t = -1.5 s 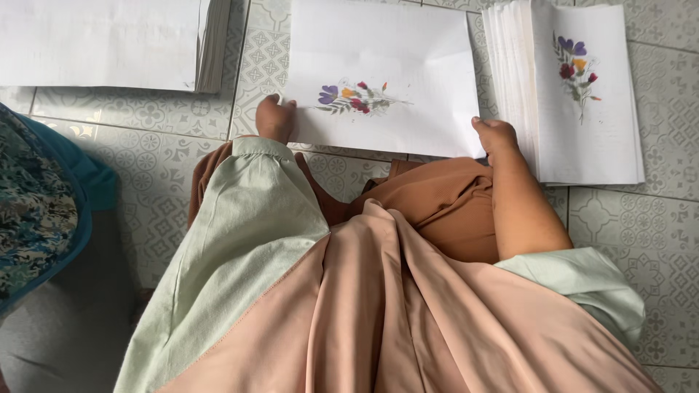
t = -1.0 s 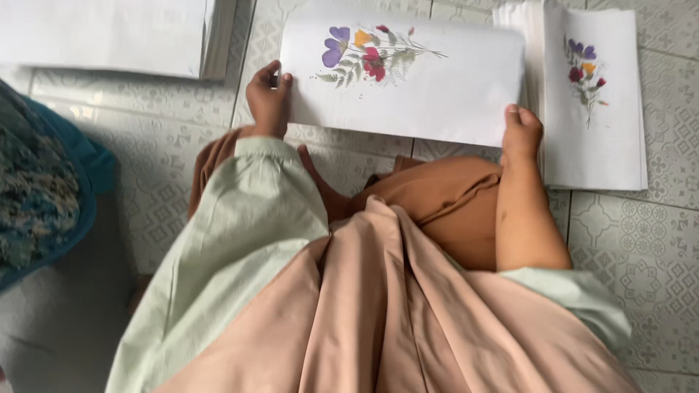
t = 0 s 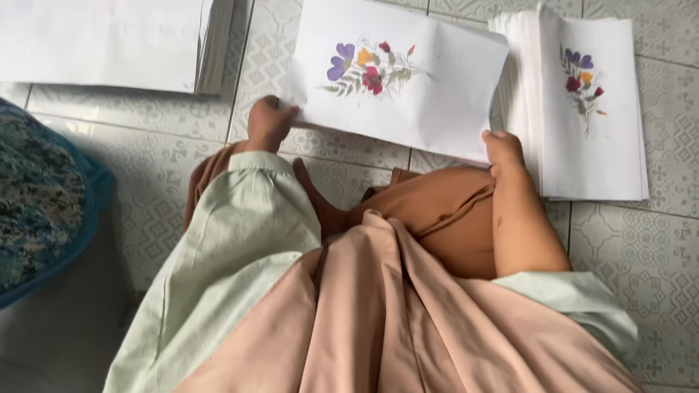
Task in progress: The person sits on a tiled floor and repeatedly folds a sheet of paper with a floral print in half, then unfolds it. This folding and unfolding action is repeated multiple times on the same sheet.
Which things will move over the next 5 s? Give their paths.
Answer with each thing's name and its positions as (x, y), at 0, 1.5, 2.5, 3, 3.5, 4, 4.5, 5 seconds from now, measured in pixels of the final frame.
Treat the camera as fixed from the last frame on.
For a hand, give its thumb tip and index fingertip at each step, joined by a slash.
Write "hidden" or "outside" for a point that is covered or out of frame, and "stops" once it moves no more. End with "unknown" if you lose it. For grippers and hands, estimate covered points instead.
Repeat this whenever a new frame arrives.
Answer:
white paper sheet with floral print: (399, 83) (388, 79) (391, 71) (389, 70) (384, 85) (384, 93) stops
left hand: (300, 108)/(281, 103) (300, 109)/(278, 108) (291, 86)/(279, 100) (300, 84)/(284, 92) (300, 128)/(278, 112) (289, 130)/(283, 121) (294, 136)/(282, 124) (287, 132)/(284, 123)
right hand: (484, 131)/(488, 134) (484, 122)/(489, 122) (482, 105)/(488, 113) (479, 104)/(485, 113) (460, 139)/(470, 137) (455, 151)/(465, 145) (455, 153)/(473, 142) (454, 153)/(466, 144)

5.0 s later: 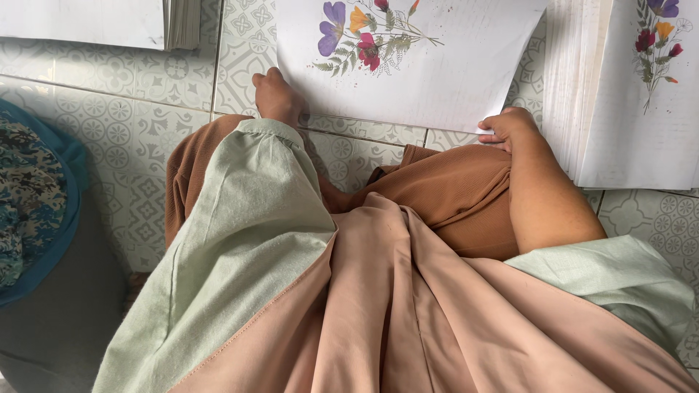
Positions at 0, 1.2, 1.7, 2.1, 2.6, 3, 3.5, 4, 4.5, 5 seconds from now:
right hand: (479, 128)/(494, 115) (483, 108)/(509, 91) (483, 107)/(509, 91) (483, 107)/(509, 90) (485, 105)/(508, 90) (485, 105)/(509, 88) (486, 101)/(512, 85) (488, 97)/(510, 85) stops

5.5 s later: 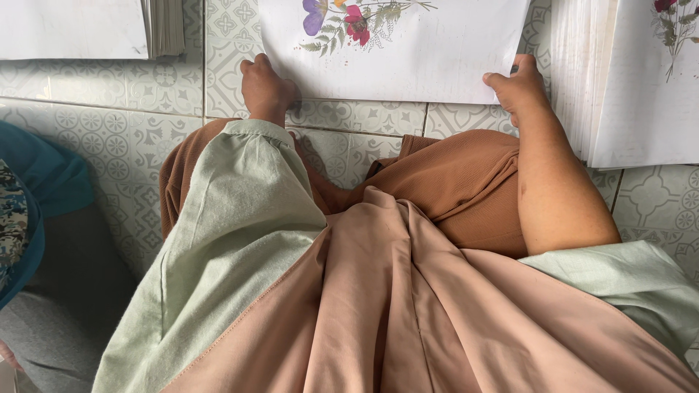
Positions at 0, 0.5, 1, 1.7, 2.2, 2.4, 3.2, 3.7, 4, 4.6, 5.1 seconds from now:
white paper sheet with floral print: (390, 33) (391, 31) (390, 31) (391, 31) (392, 30) (393, 30) (393, 31) (392, 24) (393, 26) (403, 24) (395, 23)
left hand: (280, 86)/(268, 71) (281, 86)/(268, 70) (279, 84)/(268, 70) (279, 80)/(268, 68) (279, 78)/(268, 67) (280, 78)/(268, 67) (278, 70)/(267, 60) (277, 69)/(267, 59) (277, 69)/(268, 58) (291, 67)/(279, 53) (285, 37)/(271, 31)
right hand: (488, 75)/(512, 62) (489, 73)/(511, 61) (489, 71)/(512, 59) (491, 63)/(513, 55) (493, 57)/(512, 54) (495, 54)/(513, 53) (498, 53)/(515, 45) (496, 52)/(515, 46) (506, 51)/(514, 45) (513, 43)/(525, 34) (508, 41)/(517, 44)

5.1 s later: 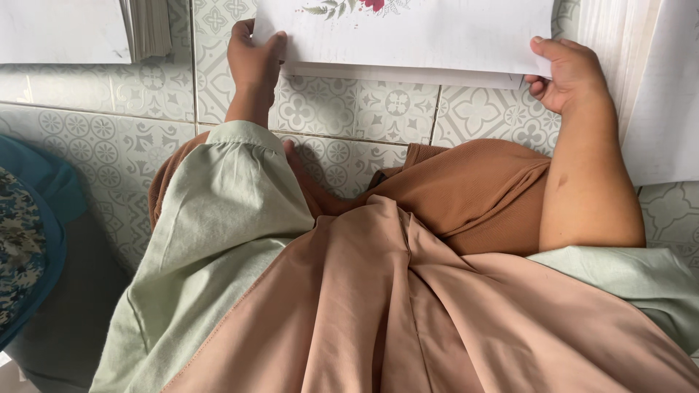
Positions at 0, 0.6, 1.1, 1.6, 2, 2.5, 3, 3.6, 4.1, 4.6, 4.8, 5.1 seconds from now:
white paper sheet with floral print: (404, 20) (406, 17) (403, 20) (401, 22) (402, 21) (404, 21) (400, 19) (397, 13) (400, 1) (427, 12) (427, 21) outside
left hand: (281, 35)/(266, 26) (290, 45)/(267, 32) (292, 55)/(269, 37) (289, 60)/(268, 39) (289, 58)/(270, 40) (291, 58)/(271, 40) (313, 54)/(332, 21) (369, 44)/(330, 19) (373, 49)/(346, 3) (364, 33)/outside outside outside
right hand: (531, 41)/(541, 44) (529, 32)/(529, 43) (507, 50)/(535, 36) (506, 54)/(536, 36) (505, 53)/(536, 35) (506, 53)/(537, 34) (504, 52)/(534, 38) (502, 51)/(535, 35) (396, 56)/(402, 20) (460, 114)/(473, 75) (428, 118)/(424, 97) (384, 123)/(387, 92)

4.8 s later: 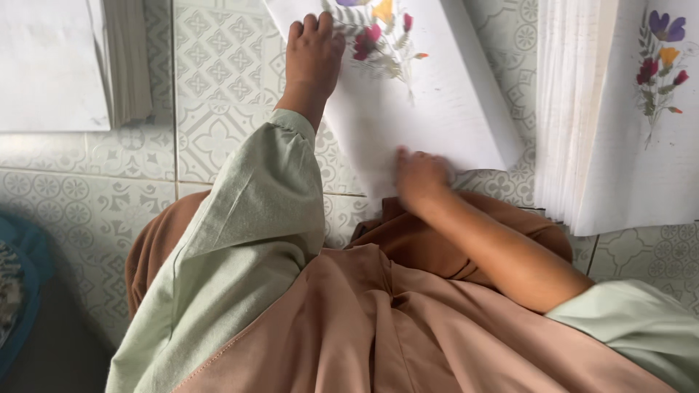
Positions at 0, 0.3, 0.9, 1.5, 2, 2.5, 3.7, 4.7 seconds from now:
white paper sheet with floral print: (402, 82) (387, 61) (372, 59) (366, 61) (374, 56) stops
left hand: (327, 46)/(331, 50) (374, 54)/(335, 9) (377, 63)/(354, 12) (384, 82)/(359, 19) (383, 76)/(362, 12) (387, 82)/(359, 16) (386, 82)/(358, 15) (434, 129)/(420, 78)
right hand: (405, 169)/(401, 148) (365, 177)/(366, 147) (400, 27)/outside (352, 25)/outside (387, 165)/(408, 120) (363, 14)/outside (440, 71)/(463, 26) (437, 72)/(446, 68)

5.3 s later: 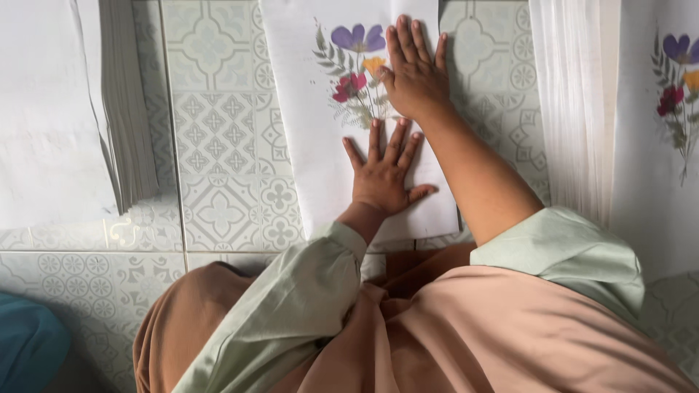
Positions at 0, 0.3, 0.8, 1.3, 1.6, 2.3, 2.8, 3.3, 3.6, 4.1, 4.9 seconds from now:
white paper sheet with floral print: (366, 107) (363, 105) (364, 110) (369, 105) (367, 111) (369, 111) (561, 77) (655, 119) (660, 115) (682, 125) (682, 125)
left hand: (436, 187)/(417, 130) (436, 190)/(417, 132) (413, 176)/(371, 125) (411, 150)/(378, 110) (379, 197)/(370, 163) (319, 194)/(303, 187) (464, 194)/(454, 181) (580, 226)/(563, 214) (580, 228)/(563, 217) (557, 202)/(526, 188) (67, 175)/(18, 186)
right hand: (381, 64)/(391, 24) outside (378, 96)/(373, 51) (416, 274)/(411, 236) (403, 270)/(410, 233) (452, 191)/(467, 176) (675, 177)/(672, 163) outside outside outside (271, 109)/(264, 90)

